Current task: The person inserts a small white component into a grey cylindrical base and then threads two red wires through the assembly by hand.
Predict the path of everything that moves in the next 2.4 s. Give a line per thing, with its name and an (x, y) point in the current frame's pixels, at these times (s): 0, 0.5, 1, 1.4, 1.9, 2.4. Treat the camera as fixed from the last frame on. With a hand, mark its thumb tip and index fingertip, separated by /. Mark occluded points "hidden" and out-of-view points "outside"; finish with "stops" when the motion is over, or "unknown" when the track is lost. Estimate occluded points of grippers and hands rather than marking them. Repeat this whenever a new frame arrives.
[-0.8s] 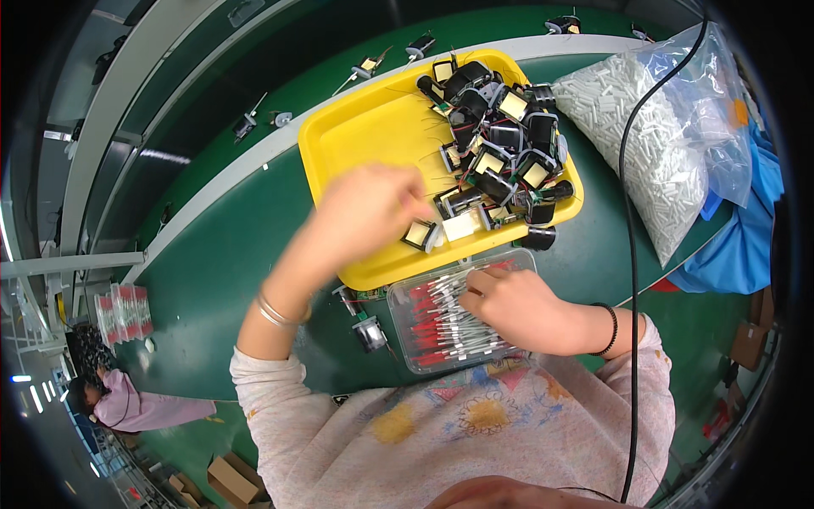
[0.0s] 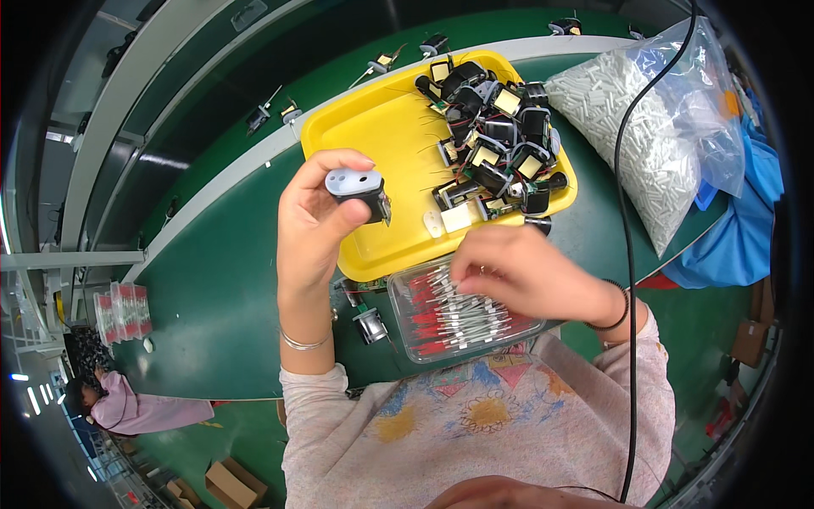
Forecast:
black module with grey oval base: (357, 191) (432, 252) (426, 205) (438, 223) (433, 227) (425, 227)
white and metal rod with red wires: hidden (476, 166) (568, 148) (529, 226) (512, 249) (484, 264)
left hand: (369, 200)/(367, 164) (447, 298)/(454, 235) (454, 237)/(441, 190) (458, 231)/(434, 184) (451, 230)/(433, 195) (439, 223)/(424, 195)
right hand: (472, 286)/(472, 275) (494, 150)/(484, 134) (551, 161)/(556, 134) (509, 241)/(527, 203) (501, 255)/(517, 221) (495, 278)/(502, 254)

